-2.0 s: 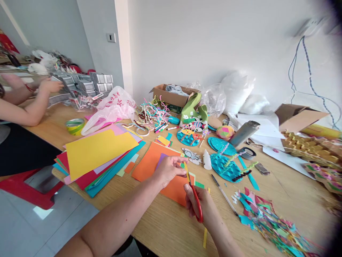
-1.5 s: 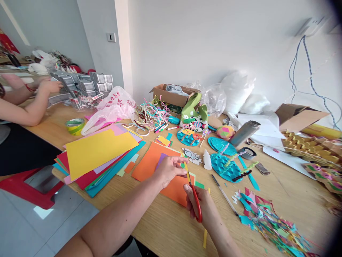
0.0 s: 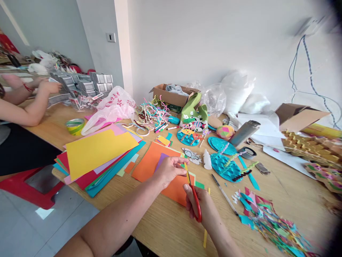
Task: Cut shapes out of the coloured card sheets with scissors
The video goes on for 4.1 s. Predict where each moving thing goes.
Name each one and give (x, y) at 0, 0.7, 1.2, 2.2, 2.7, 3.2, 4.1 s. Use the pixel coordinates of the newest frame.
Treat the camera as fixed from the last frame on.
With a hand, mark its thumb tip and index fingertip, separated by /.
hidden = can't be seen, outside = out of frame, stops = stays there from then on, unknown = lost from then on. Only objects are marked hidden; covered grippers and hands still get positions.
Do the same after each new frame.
red-handled scissors: (195, 195) (195, 195) (195, 195) (206, 188) (205, 188) (254, 187) outside
yellow card strip: (187, 172) (188, 174) (188, 174) (190, 173) (187, 165) (196, 179) (213, 216)
left hand: (189, 173)/(191, 162) (188, 174)/(192, 164) (188, 174)/(192, 164) (192, 170)/(193, 160) (184, 156)/(185, 150) (190, 162)/(192, 157) (208, 208)/(220, 210)
right hand: (180, 184)/(186, 202) (180, 183)/(186, 201) (181, 182)/(186, 201) (190, 181)/(193, 188) (191, 182)/(195, 187) (234, 172)/(231, 181) (243, 244)/outside

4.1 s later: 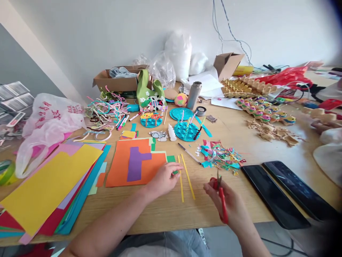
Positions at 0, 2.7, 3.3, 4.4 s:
red-handled scissors: (221, 194) hidden (180, 203) (186, 173)
yellow card strip: (181, 179) (180, 168) stops
left hand: (178, 174)/(187, 170) (122, 182)/(126, 173) (139, 181)/(138, 178) (118, 151)/(125, 148)

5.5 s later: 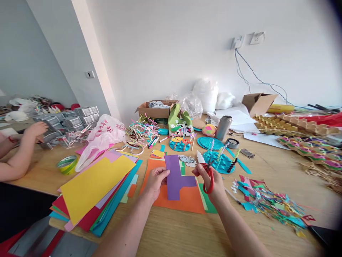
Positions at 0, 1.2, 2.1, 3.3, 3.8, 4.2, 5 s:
red-handled scissors: (208, 173) hidden (197, 183) (183, 195) stops
purple card sheet: (175, 178) (179, 170) (167, 167) (159, 170) stops
left hand: (172, 170)/(170, 174) (166, 173)/(176, 169) (175, 175)/(174, 181) (169, 169)/(170, 173) (170, 169)/(169, 169) (170, 170)/(171, 172) (171, 170)/(172, 171)

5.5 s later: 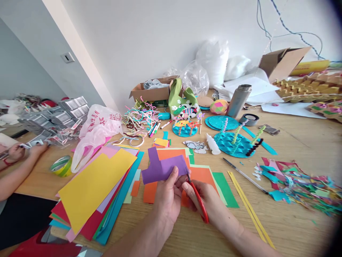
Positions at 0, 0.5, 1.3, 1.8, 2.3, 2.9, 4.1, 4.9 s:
left hand: (178, 165)/(179, 166) (179, 166)/(179, 166) (179, 167)/(180, 166) (179, 167)/(180, 167) (181, 168)/(180, 168) (182, 169)/(181, 170) (184, 171)/(182, 174) (187, 173)/(184, 177)

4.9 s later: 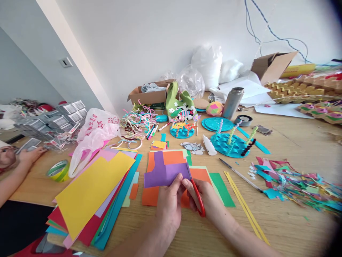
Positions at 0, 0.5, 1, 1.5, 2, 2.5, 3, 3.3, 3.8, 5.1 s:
purple card sheet: (166, 173) (166, 173) (166, 173) (159, 170) stops
left hand: (183, 174)/(181, 178) (184, 174)/(182, 177) (184, 173)/(182, 176) (174, 166)/(173, 166) (176, 167)/(179, 168) stops
right hand: (180, 178)/(186, 196) (180, 177)/(187, 195) (181, 177)/(190, 195) (179, 180)/(185, 201) (178, 183)/(184, 203) (177, 184)/(184, 202) (177, 186)/(184, 202) stops

